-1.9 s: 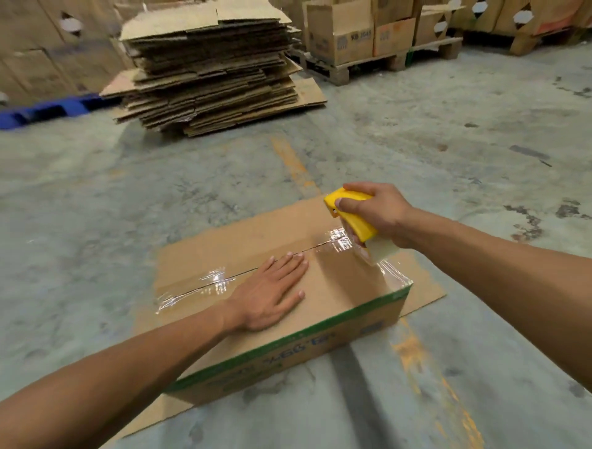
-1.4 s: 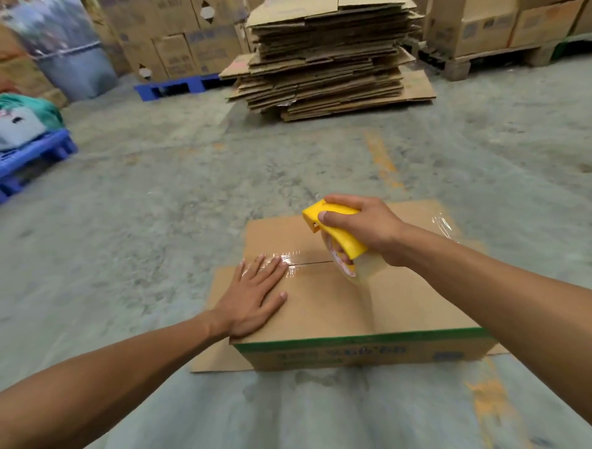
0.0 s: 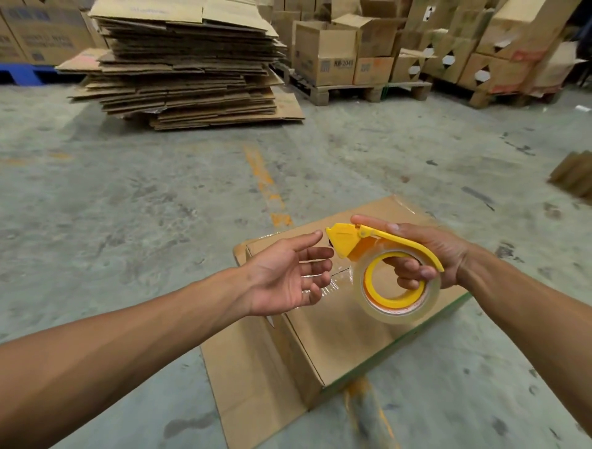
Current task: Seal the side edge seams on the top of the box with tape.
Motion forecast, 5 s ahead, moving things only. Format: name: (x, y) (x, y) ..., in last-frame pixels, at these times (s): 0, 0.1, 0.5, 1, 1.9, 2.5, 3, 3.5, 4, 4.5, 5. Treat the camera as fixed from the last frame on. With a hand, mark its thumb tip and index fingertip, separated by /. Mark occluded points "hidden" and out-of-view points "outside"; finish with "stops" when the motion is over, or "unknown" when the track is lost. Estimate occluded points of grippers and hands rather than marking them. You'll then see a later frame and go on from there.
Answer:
yellow tape dispenser with clear tape: (387, 268) (391, 270) (408, 279) (417, 307) (308, 302) (299, 304) (299, 303) (302, 306) (301, 305) (352, 374) (339, 343)
left hand: (327, 235)/(332, 258) (331, 245)/(335, 259) (344, 262)/(344, 267) (326, 294)/(324, 290) (253, 226)/(248, 228) (254, 237)/(252, 238) (252, 241)/(253, 244) (242, 228)/(254, 227) (249, 272)/(269, 241) (253, 282)/(272, 239) (289, 318)/(317, 272)
right hand: (386, 227)/(350, 219) (390, 228)/(354, 219) (405, 239)/(365, 230) (415, 274)/(372, 260) (281, 275)/(283, 252) (270, 275)/(275, 254) (272, 275)/(276, 255) (277, 274)/(282, 256) (274, 274)/(282, 254) (318, 342)/(316, 315) (308, 314)/(310, 292)

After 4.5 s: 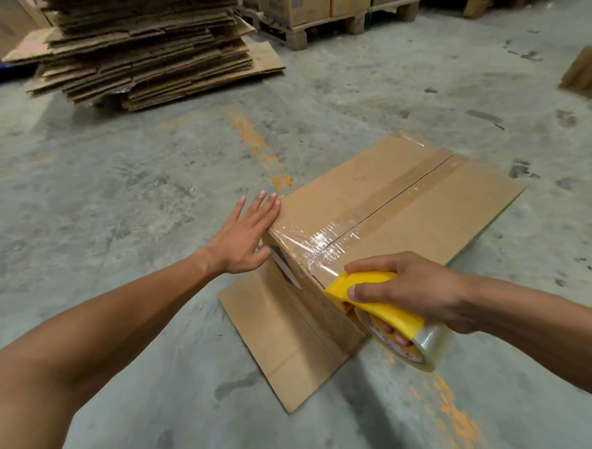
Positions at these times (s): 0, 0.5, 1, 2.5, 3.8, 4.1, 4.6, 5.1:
cardboard box with green stripe: (379, 231) (379, 231) (379, 231) (379, 231) (392, 209) (380, 207) (335, 232) (325, 235)
yellow tape dispenser with clear tape: (388, 315) (368, 284) (367, 252) (431, 311) (461, 352) (433, 347) (322, 358) (294, 376)
left hand: (268, 246)/(279, 200) (312, 274)/(331, 225) (312, 244)/(325, 212) (333, 284)/(370, 248) (367, 265)/(370, 229) (325, 269)/(333, 236) (233, 284)/(242, 250) (227, 303)/(234, 268)
right hand: (348, 290)/(341, 265) (333, 265)/(329, 244) (331, 234)/(325, 221) (382, 282)/(371, 256) (414, 328)/(408, 334) (388, 333)/(374, 324) (341, 386)/(292, 365) (311, 397)/(280, 400)

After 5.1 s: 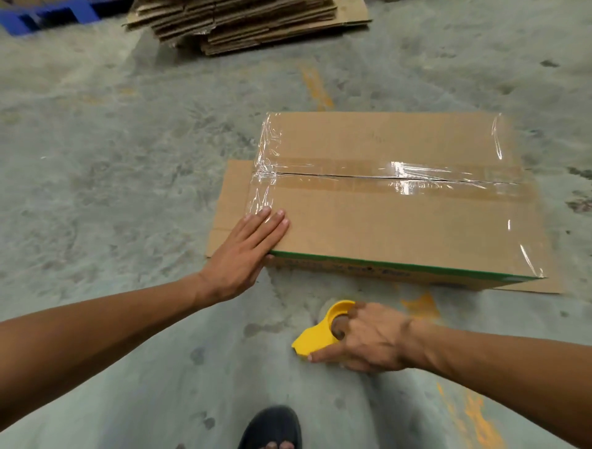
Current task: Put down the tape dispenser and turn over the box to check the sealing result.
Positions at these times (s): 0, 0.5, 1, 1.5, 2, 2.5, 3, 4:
cardboard box with green stripe: (388, 199) (380, 197) (377, 198) (320, 106) (310, 131) (309, 139) (294, 87) (287, 138)
yellow tape dispenser with clear tape: (326, 331) (359, 291) stops
left hand: (270, 252)/(282, 221) (289, 199)/(292, 176) (288, 166)/(263, 150) (220, 117)/(163, 68) (194, 145)/(150, 105) (204, 107)/(198, 124) (187, 120)/(150, 98) (223, 217)/(210, 216)
right hand: (333, 358)/(302, 352) (425, 159)/(422, 143) (446, 159)/(475, 148) (415, 106)/(463, 52) (426, 113)/(468, 61) (410, 88)/(436, 71) (405, 92)/(441, 50) (384, 173)/(389, 175)

